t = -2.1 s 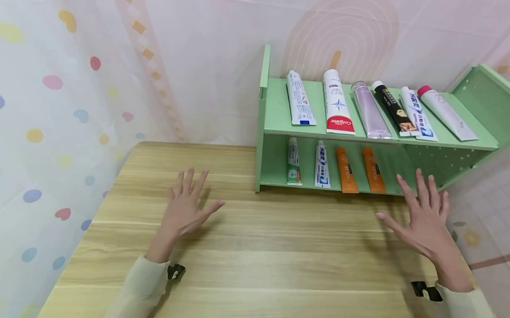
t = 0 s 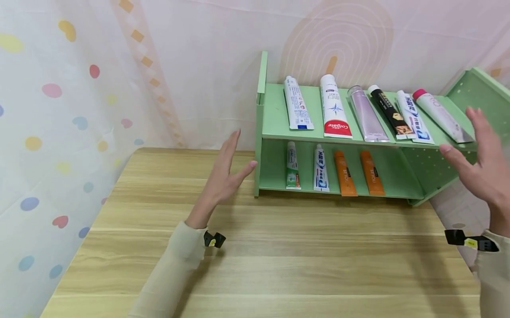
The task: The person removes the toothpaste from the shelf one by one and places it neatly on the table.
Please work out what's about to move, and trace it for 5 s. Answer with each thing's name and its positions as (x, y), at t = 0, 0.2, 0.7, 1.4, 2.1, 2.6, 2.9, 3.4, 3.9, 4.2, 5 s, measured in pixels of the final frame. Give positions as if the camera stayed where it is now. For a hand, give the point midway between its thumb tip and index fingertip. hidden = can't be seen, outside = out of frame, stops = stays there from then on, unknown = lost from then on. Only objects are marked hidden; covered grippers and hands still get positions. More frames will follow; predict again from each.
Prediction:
white toothpaste tube with pink cap: (441, 116) (441, 116) (441, 116) (435, 112) (441, 122) (446, 129) (447, 132) (450, 133) (457, 139) (461, 147) (461, 182)
left hand: (236, 144) (236, 136) (238, 115) (255, 99) stops
right hand: (442, 127) (442, 120) (431, 115) (419, 118) (426, 131) (435, 137) (435, 138) (438, 137) (447, 144) (450, 153) (450, 190)

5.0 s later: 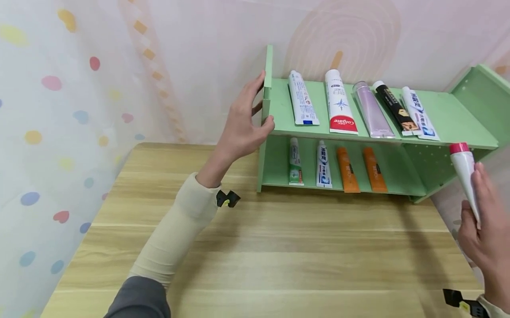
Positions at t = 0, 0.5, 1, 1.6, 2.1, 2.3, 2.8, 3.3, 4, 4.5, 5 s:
white toothpaste tube with pink cap: (468, 179) (447, 196) (434, 203) (429, 217) (420, 221) (420, 223) (418, 225) (417, 229) (421, 234) stops
right hand: (455, 187) (436, 198) (424, 209) (419, 224) (408, 226) (407, 225) (410, 238) (402, 235) (416, 208) (415, 190) (412, 173)

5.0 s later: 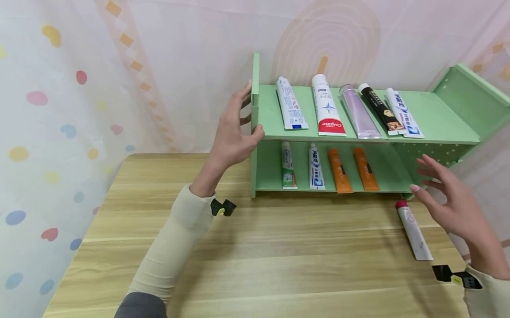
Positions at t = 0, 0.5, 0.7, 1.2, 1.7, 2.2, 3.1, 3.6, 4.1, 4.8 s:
white and blue toothpaste tube: (404, 113) (404, 113) (404, 113) (404, 113) (404, 113) (404, 113) (406, 114) (407, 113) (412, 112) (423, 114)
right hand: (401, 172) (403, 161) (408, 154) (412, 126) (408, 106) (397, 99) (387, 107) (390, 105) (394, 106) (407, 107)

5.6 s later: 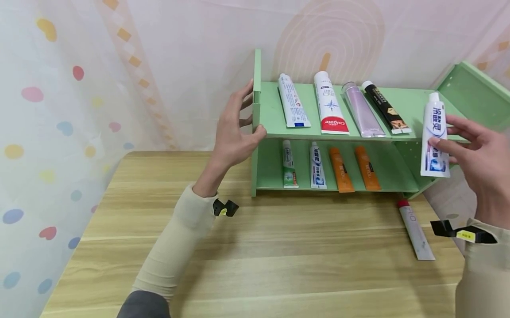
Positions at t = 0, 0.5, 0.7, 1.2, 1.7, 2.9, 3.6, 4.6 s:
white and blue toothpaste tube: (435, 136) (436, 157) (432, 165) (428, 183) (412, 196) (404, 224) (398, 232) (400, 232)
right hand: (421, 129) (424, 149) (421, 158) (417, 177) (398, 189) (386, 214) (382, 222) (385, 224)

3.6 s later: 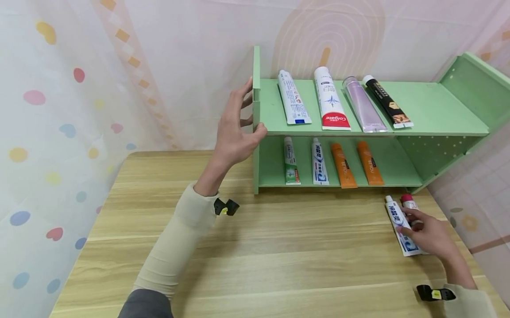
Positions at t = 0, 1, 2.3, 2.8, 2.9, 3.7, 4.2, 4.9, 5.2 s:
right hand: (386, 218) (388, 220) (399, 186) (408, 168) (411, 164) (419, 132) (418, 112) (407, 92) (394, 92)

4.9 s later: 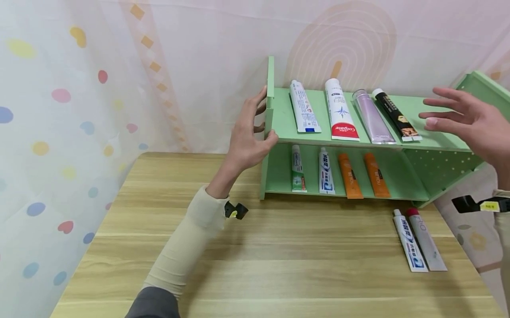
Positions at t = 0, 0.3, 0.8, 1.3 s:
right hand: (416, 106) (403, 105) (385, 103) (379, 107)

